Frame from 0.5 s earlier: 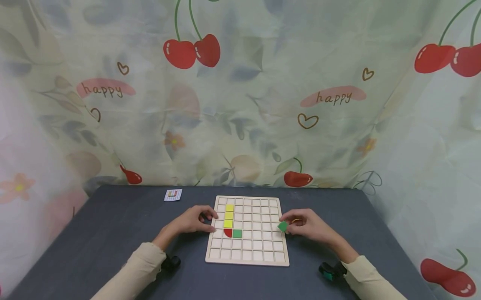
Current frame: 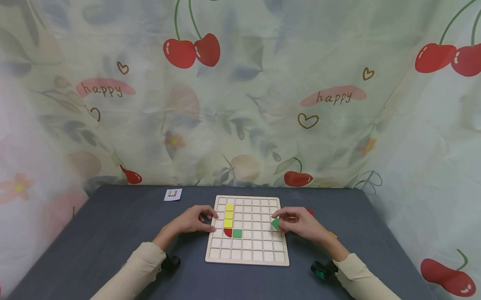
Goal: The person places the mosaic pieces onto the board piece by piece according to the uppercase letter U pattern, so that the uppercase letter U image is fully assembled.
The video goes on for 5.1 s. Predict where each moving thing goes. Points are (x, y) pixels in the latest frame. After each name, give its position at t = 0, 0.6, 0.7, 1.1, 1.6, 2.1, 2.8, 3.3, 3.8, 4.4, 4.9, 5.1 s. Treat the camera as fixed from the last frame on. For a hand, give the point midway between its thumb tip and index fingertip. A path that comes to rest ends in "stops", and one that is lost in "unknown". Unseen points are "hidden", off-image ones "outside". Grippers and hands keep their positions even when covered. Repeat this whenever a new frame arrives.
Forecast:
green square tile: (276, 224) (266, 224) (264, 225) (257, 226) (251, 228) (248, 231) stops
right hand: (275, 218) (265, 220) (264, 220) (257, 221) (251, 224) (247, 226) (245, 229) (245, 229) (245, 229) (255, 224) (272, 224) (278, 224)

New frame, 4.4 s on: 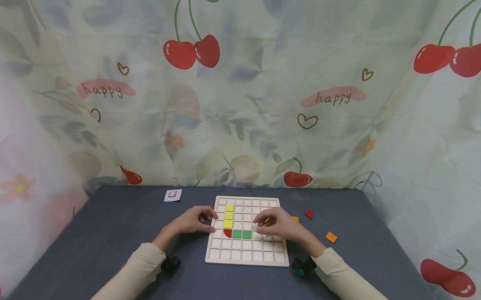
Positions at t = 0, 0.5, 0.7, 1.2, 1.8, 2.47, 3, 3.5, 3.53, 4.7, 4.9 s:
right hand: (255, 224) (271, 224) (278, 224) (295, 221) (309, 215) (308, 208) (305, 209) (304, 210) (304, 210) (302, 210) (299, 209)

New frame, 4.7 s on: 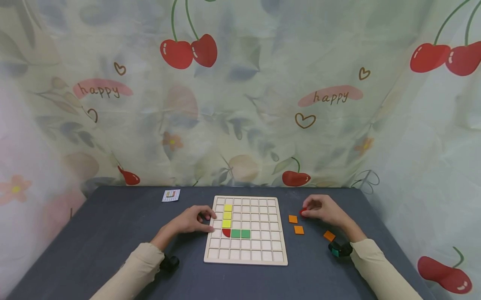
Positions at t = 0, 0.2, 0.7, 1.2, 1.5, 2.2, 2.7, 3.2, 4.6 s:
red quarter-circle tile: (304, 210) (301, 209) (289, 219) (278, 225) (272, 229) (259, 231) (255, 233) stops
right hand: (301, 209) (298, 208) (288, 214) (278, 220) (272, 223) (259, 226) (255, 227) stops

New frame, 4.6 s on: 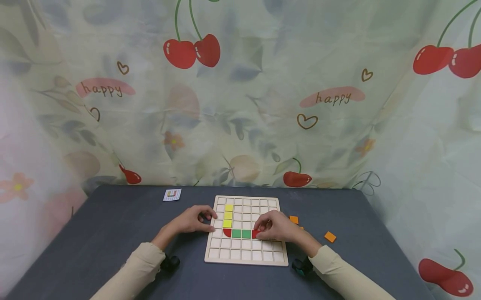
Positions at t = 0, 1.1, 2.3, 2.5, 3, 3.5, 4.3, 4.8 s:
right hand: (255, 231) (262, 223) (295, 219) (301, 219) (320, 223) (325, 229) stops

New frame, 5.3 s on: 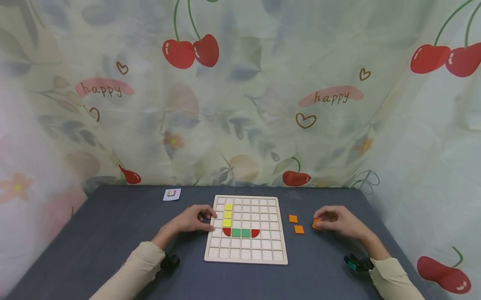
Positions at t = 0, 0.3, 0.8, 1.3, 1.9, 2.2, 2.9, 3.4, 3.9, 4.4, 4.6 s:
orange square tile: (316, 224) (308, 222) (295, 218) (282, 216) (268, 216) (260, 219) (254, 222) stops
right hand: (312, 219) (303, 216) (291, 213) (280, 211) (267, 212) (259, 214) (252, 217) stops

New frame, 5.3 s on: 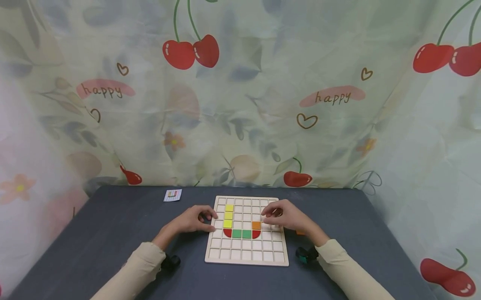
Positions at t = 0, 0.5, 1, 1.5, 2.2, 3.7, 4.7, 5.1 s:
orange square tile: (300, 232) (300, 232) (300, 232) (300, 232) (299, 230) (301, 230) (300, 226) (291, 224)
right hand: (262, 216) (280, 216) (295, 218) (302, 221) (297, 225) (299, 226) (297, 221) (289, 219)

